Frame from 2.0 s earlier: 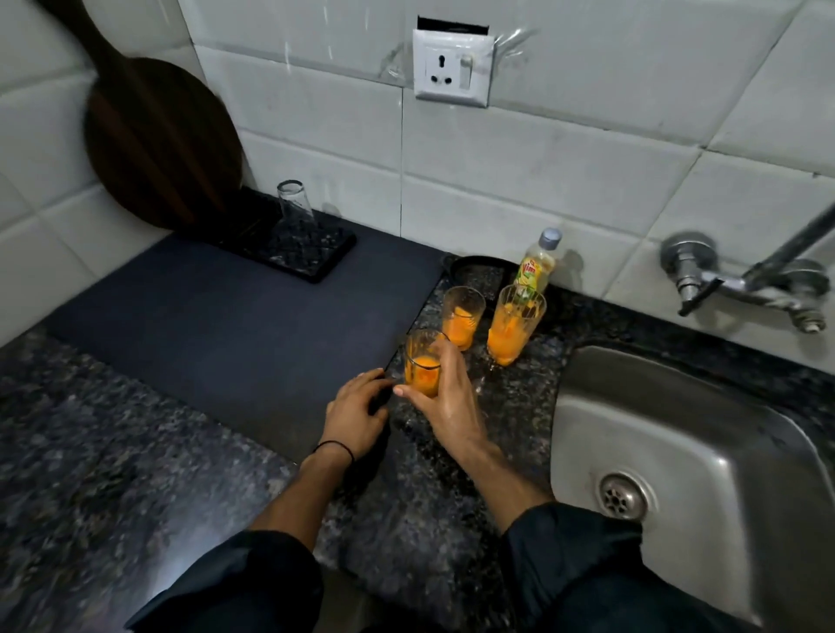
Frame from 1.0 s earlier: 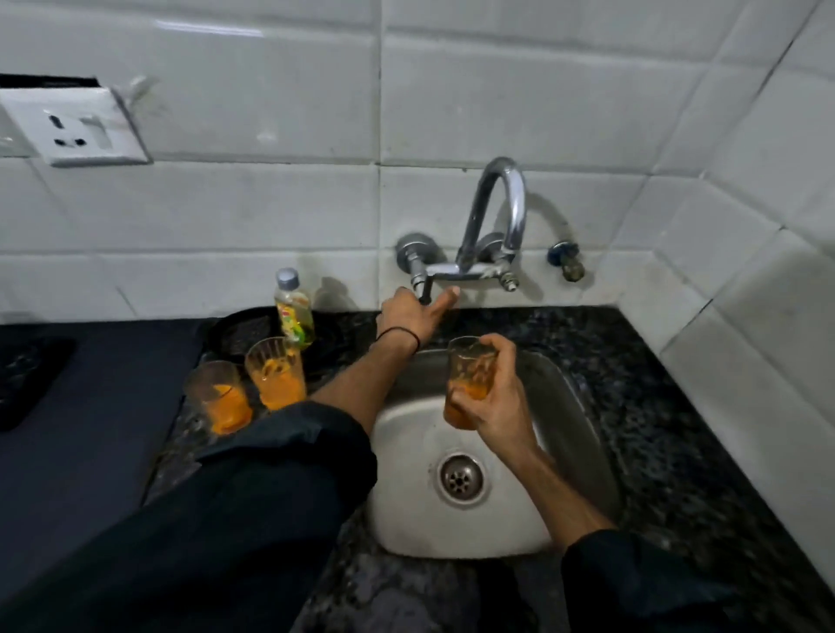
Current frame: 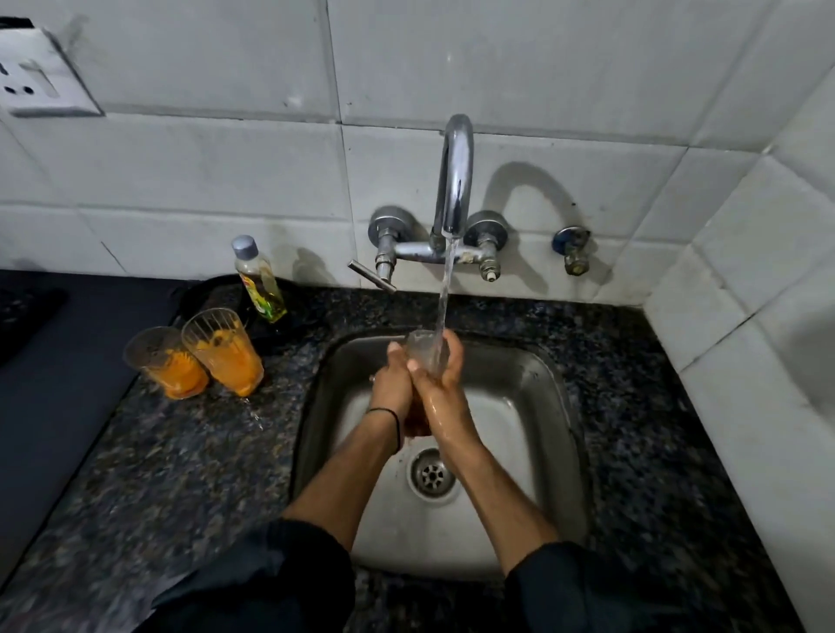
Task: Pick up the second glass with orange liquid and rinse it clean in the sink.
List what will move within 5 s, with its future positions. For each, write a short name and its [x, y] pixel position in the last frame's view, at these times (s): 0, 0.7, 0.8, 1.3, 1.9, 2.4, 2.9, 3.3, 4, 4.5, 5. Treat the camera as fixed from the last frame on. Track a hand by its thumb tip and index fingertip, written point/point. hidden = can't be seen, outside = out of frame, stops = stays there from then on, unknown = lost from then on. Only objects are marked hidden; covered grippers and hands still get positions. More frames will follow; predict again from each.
left hand: [400, 337]/[430, 368] [425, 358]/[431, 361] [429, 345]/[437, 355] [411, 341]/[435, 356] [410, 348]/[439, 357] [412, 345]/[440, 367] [406, 355]/[436, 365] [407, 357]/[432, 374] [400, 347]/[425, 363] [410, 349]/[398, 337] [405, 354]/[435, 365]
right hand: [404, 356]/[430, 332] [428, 415]/[419, 402] [440, 402]/[437, 393] [435, 391]/[417, 368] [417, 389]/[418, 391] [433, 394]/[419, 385] [404, 381]/[397, 385] [405, 386]/[396, 387] [425, 392]/[404, 369] [421, 352]/[411, 351] [430, 402]/[405, 383]

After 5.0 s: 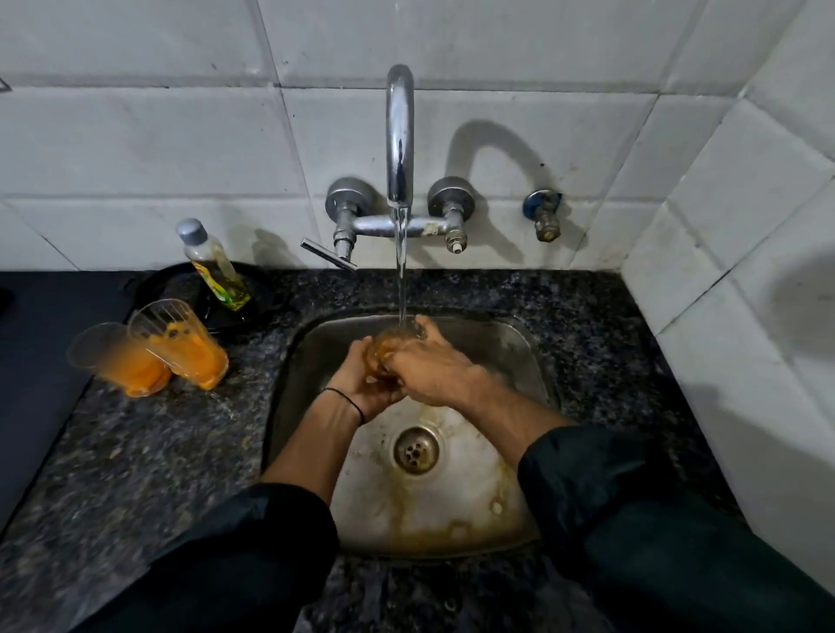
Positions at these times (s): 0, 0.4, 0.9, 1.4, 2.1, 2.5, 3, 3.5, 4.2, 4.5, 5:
short clear drinking glass: [389, 355] [380, 358] [392, 353] [390, 351] [380, 337] [383, 354] [382, 352] [381, 339] [395, 338] [393, 339] [379, 345]
left hand: [374, 335]/[406, 344] [376, 331]/[397, 350] [383, 331]/[405, 343] [376, 343]/[408, 346] [408, 341]/[378, 311] [369, 328]/[393, 343] [375, 325]/[404, 335] [370, 326]/[400, 328] [403, 338]/[377, 309] [386, 317]/[378, 307] [371, 328]/[400, 332]
right hand: [401, 383]/[376, 365] [389, 370]/[384, 360] [393, 379]/[379, 363] [387, 379]/[374, 362] [404, 348]/[384, 337] [408, 378]/[377, 367] [395, 371]/[384, 368] [369, 357]/[365, 347] [432, 312]/[417, 335] [408, 312]/[390, 330] [361, 343]/[357, 343]

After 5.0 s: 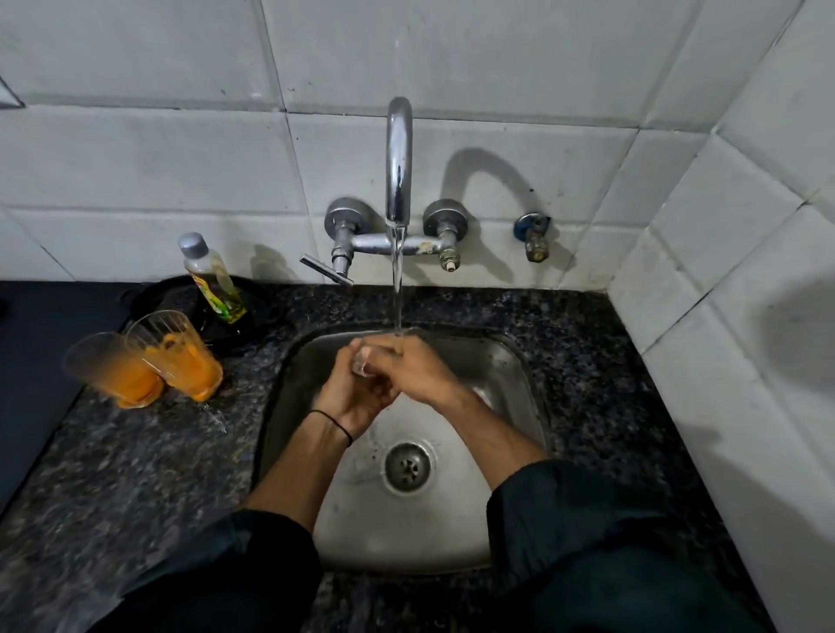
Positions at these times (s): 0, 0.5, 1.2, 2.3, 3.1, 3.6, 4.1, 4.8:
short clear drinking glass: [373, 359] [372, 351] [388, 372] [388, 348] [397, 368] [393, 372] [379, 374] [389, 352]
left hand: [365, 342]/[394, 347] [373, 333]/[368, 332] [378, 334]/[423, 367] [366, 317]/[382, 325] [376, 325]/[414, 351] [373, 327]/[406, 343] [388, 354]/[408, 352] [376, 334]/[392, 340]
right hand: [355, 357]/[352, 357] [393, 320]/[384, 338] [377, 319]/[379, 338] [395, 319]/[390, 314] [420, 315]/[387, 332] [411, 320]/[391, 330] [376, 319]/[367, 330] [371, 385]/[358, 362]

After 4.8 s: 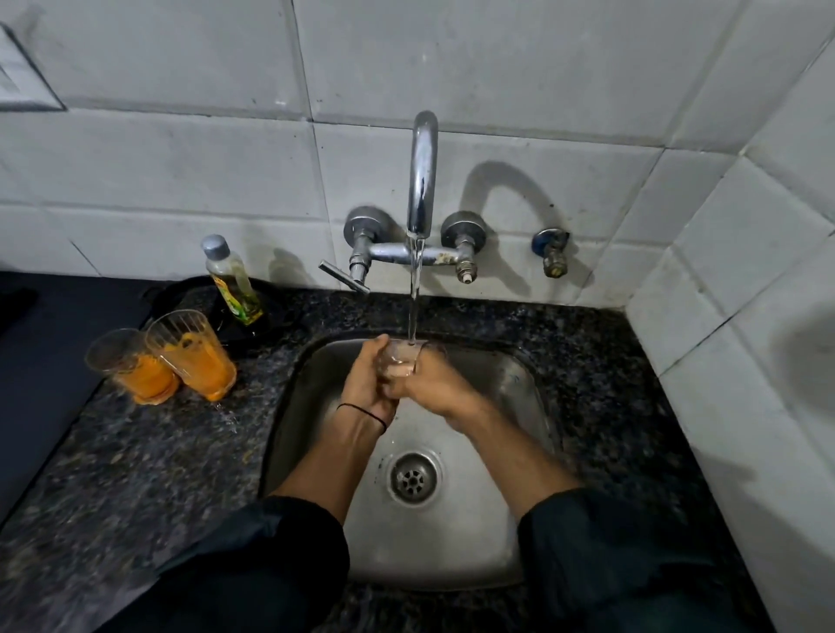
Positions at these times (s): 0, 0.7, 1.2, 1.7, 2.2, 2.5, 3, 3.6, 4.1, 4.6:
short clear drinking glass: [402, 362] [401, 373] [409, 394] [402, 371] [401, 369] [407, 358] [399, 375] [397, 375] [405, 367] [412, 380]
left hand: [390, 343]/[406, 349] [388, 340]/[402, 347] [410, 382]/[430, 371] [432, 402]/[415, 369] [435, 383]/[429, 363] [436, 380]/[408, 332] [433, 384]/[423, 343] [405, 333]/[427, 357] [414, 330]/[411, 326] [406, 321]/[413, 339]
right hand: [383, 394]/[371, 370] [404, 401]/[381, 385] [426, 334]/[425, 368] [388, 334]/[395, 353] [391, 320]/[397, 337] [399, 316]/[408, 342] [386, 322]/[396, 346] [387, 312]/[396, 329] [426, 310]/[392, 337] [432, 334]/[393, 364]

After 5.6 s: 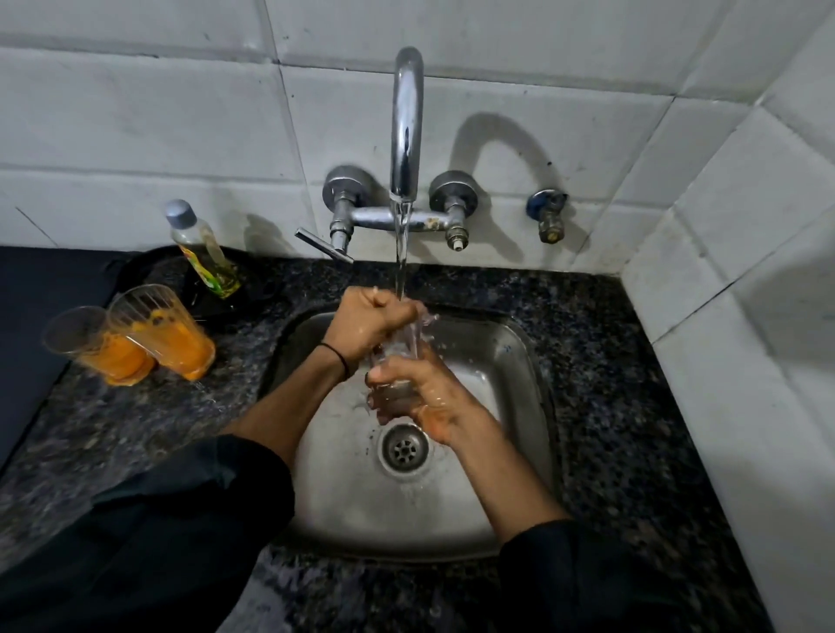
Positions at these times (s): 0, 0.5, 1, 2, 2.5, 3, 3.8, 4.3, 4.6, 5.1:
short clear drinking glass: [398, 368] [409, 357] [381, 346] [390, 344] [405, 348] [375, 338] [367, 315] [361, 367] [335, 375] [116, 313]
left hand: [420, 305]/[396, 327] [403, 294]/[425, 312] [375, 323]/[406, 323] [386, 307]/[403, 324] [402, 322]/[399, 314] [357, 303]/[360, 300] [387, 320]/[348, 292] [383, 378]/[362, 327] [366, 388]/[340, 330] [37, 323]/[30, 287]
right hand: [372, 377]/[371, 348] [383, 335]/[407, 316] [368, 322]/[382, 334] [404, 366]/[376, 339] [430, 319]/[419, 338] [374, 365]/[384, 362] [403, 287]/[384, 303] [397, 401]/[395, 383] [337, 424]/[372, 371] [76, 362]/[122, 300]

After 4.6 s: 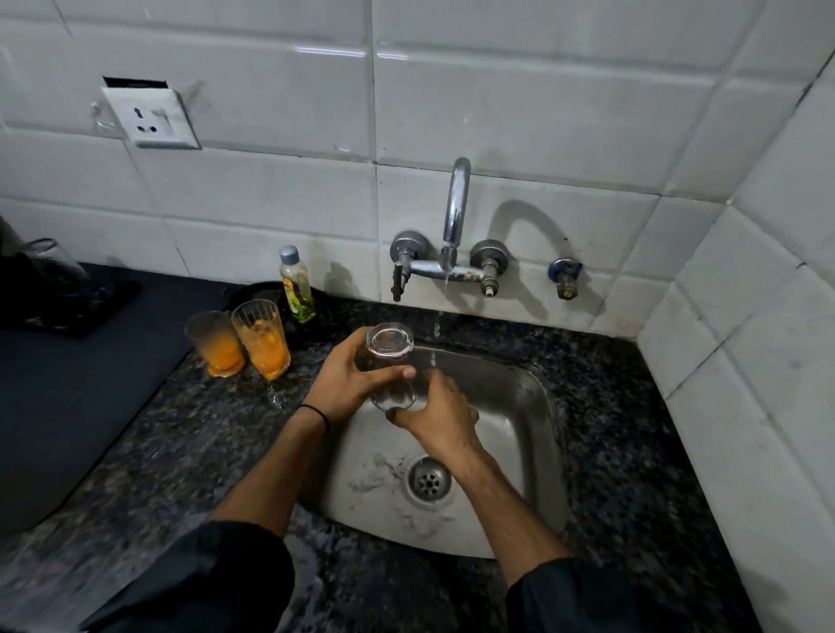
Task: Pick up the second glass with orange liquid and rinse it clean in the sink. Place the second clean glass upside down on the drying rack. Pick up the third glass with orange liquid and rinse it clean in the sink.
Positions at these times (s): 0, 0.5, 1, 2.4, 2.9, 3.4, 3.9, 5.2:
short clear drinking glass: [390, 365] [257, 304] [66, 244] [10, 283] [10, 283] [10, 283] [10, 283] hidden
tall ribbed drinking glass: [262, 339] [262, 339] [262, 339] [262, 339] [262, 339] [258, 336] [391, 356] [441, 371]
left hand: [412, 375]/[397, 335] [222, 298]/[218, 279] [7, 331]/[17, 326] [28, 346]/[36, 336] [154, 387]/[167, 375] [177, 400]/[184, 379] [324, 354]/[325, 345] [422, 355]/[426, 343]
right hand: [384, 410]/[414, 378] [227, 331]/[257, 299] [37, 243]/[50, 249] [8, 293]/[36, 280] [203, 290]/[217, 284] [231, 337]/[256, 338] [371, 360]/[396, 346] [441, 320]/[447, 338]

